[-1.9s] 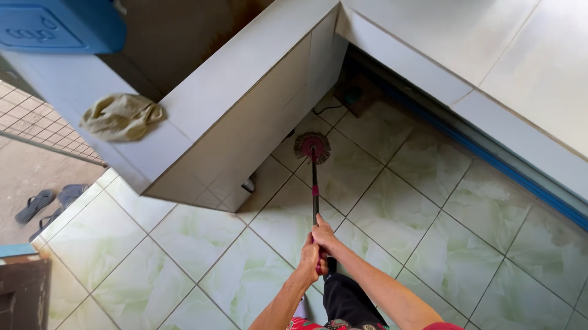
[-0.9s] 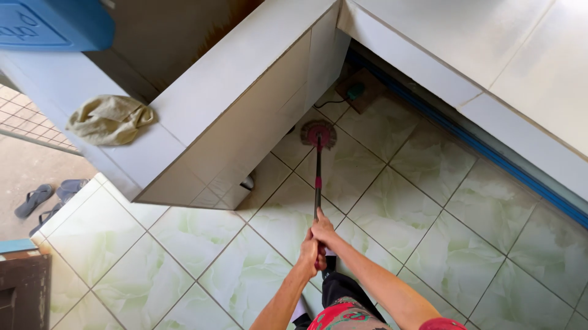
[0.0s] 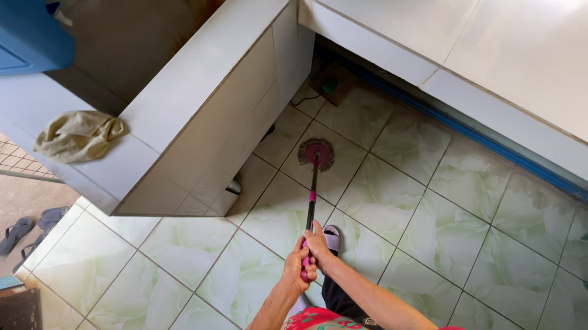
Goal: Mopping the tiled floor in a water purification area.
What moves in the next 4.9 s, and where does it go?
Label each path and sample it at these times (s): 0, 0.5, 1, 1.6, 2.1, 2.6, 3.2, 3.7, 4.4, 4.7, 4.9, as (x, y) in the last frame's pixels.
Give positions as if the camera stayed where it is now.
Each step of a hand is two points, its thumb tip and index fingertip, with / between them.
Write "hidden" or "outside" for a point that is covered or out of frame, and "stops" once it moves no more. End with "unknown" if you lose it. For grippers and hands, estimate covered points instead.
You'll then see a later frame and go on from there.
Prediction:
pink spin mop with metal handle: (312, 196) (331, 130) (321, 166) (323, 221) (346, 167) (359, 142) (323, 204) (326, 226) (397, 254) (403, 253) (396, 248)
left hand: (307, 249)/(303, 237) (334, 168)/(327, 160) (318, 214)/(313, 205) (314, 271)/(310, 258) (349, 210)/(341, 199) (362, 180)/(354, 173) (332, 259)/(328, 253) (351, 268)/(356, 262) (427, 257)/(435, 260) (429, 256)/(439, 257) (419, 250)/(427, 252)
right hand: (308, 230)/(313, 220) (330, 157)/(333, 152) (318, 198)/(324, 189) (316, 253)/(322, 243) (344, 194)/(348, 188) (355, 168)/(359, 163) (330, 240)/(332, 226) (355, 249)/(354, 251) (457, 278)/(449, 273) (451, 267)/(452, 272) (442, 259)/(442, 266)

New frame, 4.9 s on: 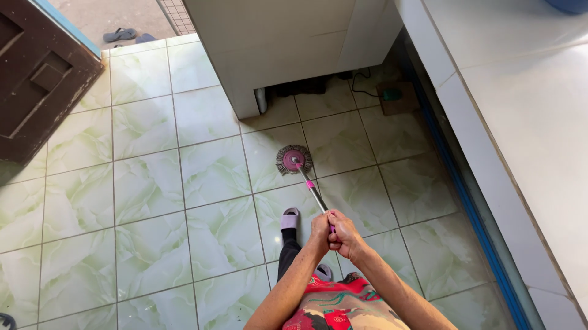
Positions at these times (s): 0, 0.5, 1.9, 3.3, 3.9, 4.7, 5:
pink spin mop with metal handle: (310, 184) (300, 138) (302, 186) (277, 197) (288, 232) (274, 229) (288, 271)
left hand: (326, 210)/(331, 217) (314, 168)/(318, 174) (331, 211)/(322, 204) (309, 218)/(300, 212) (324, 246)/(313, 239) (300, 242)/(300, 236) (326, 272)/(315, 267)
right hand: (330, 212)/(326, 215) (315, 167)/(310, 166) (338, 213)/(331, 207) (316, 222)/(309, 220) (331, 249)/(324, 244) (307, 249)/(306, 250) (336, 283)/(327, 276)

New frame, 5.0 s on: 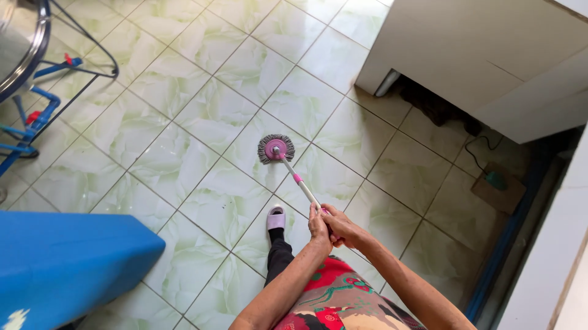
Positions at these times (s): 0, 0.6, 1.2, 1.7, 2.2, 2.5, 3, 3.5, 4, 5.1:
pink spin mop with metal handle: (298, 179) (287, 142) (274, 140) (256, 186) (224, 157) (201, 124) (205, 123) (266, 173) (270, 168) (274, 201)
left hand: (318, 210)/(314, 203) (305, 170)/(301, 163) (292, 173)/(291, 167) (295, 202)/(286, 206) (258, 177)/(253, 178) (227, 147)/(224, 152) (235, 151)/(230, 152) (285, 215)/(280, 209) (280, 209)/(283, 207) (256, 251)/(260, 240)
right hand: (321, 211)/(318, 206) (305, 170)/(300, 169) (293, 171)/(290, 169) (293, 212)/(285, 210) (253, 180)/(248, 177) (224, 148)/(222, 145) (230, 149)/(228, 148) (281, 221)/(283, 214) (273, 222)/(279, 210) (247, 256)/(255, 250)

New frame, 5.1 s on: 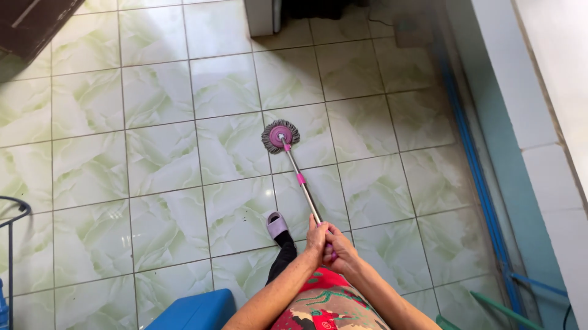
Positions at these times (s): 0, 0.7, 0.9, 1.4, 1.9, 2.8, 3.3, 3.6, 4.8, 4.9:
pink spin mop with metal handle: (300, 178) (297, 149) (294, 136) (318, 173) (342, 140) (375, 69) (344, 113) (343, 148) (412, 137) (399, 138)
left hand: (325, 223)/(314, 216) (313, 187)/(310, 186) (310, 175)/(305, 171) (321, 221)/(314, 211) (344, 181)/(337, 172) (369, 107)/(371, 107) (320, 143)/(322, 148) (306, 167)/(307, 168) (381, 167)/(383, 157) (376, 167)/(376, 163)
right hand: (325, 232)/(324, 223) (311, 193)/(308, 185) (307, 179)/(305, 173) (316, 226)/(316, 218) (339, 182)/(340, 177) (380, 99)/(370, 106) (315, 142)/(315, 146) (303, 174)/(302, 175) (383, 164)/(383, 164) (372, 170)/(372, 170)

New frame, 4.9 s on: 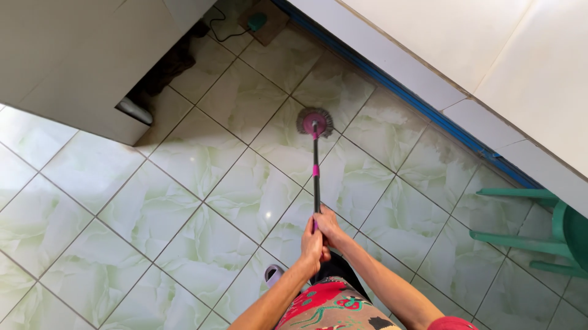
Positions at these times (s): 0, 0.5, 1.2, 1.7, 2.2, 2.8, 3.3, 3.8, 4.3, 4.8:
pink spin mop with metal handle: (316, 171) (305, 156) (323, 140) (311, 129) (277, 74) (272, 99) (297, 160) (277, 156) (206, 125) (214, 144)
left hand: (318, 226)/(315, 214) (314, 213)/(311, 197) (337, 169)/(343, 178) (331, 162)/(338, 168) (294, 107)/(302, 107) (295, 138)/(301, 138) (330, 175)/(340, 177) (311, 166)/(321, 168) (242, 136)/(252, 142) (255, 163)/(267, 165)
right hand: (317, 215)/(317, 212) (311, 199)/(310, 196) (342, 186)/(338, 176) (340, 173)/(337, 158) (300, 111)/(299, 100) (305, 137)/(302, 122) (351, 180)/(341, 176) (332, 168)/(319, 162) (248, 137)/(243, 136) (263, 161)/(254, 153)

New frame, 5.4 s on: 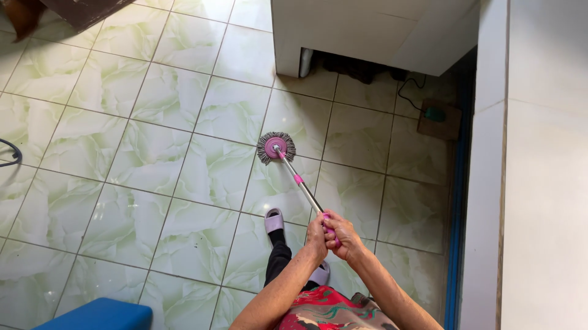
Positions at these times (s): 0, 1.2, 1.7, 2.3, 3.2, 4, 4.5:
pink spin mop with metal handle: (298, 180) (251, 169) (213, 213) (139, 193) (75, 160) outside outside
left hand: (318, 211)/(322, 223) (286, 197)/(298, 202) (260, 220)/(274, 213) (188, 198)/(199, 192) (127, 165)/(134, 157) (35, 147)/(37, 142) outside/(2, 142)
right hand: (327, 221)/(323, 211) (286, 200)/(286, 190) (260, 225)/(255, 216) (176, 201)/(175, 195) (101, 161)/(102, 156) (5, 141)/(10, 140) outside

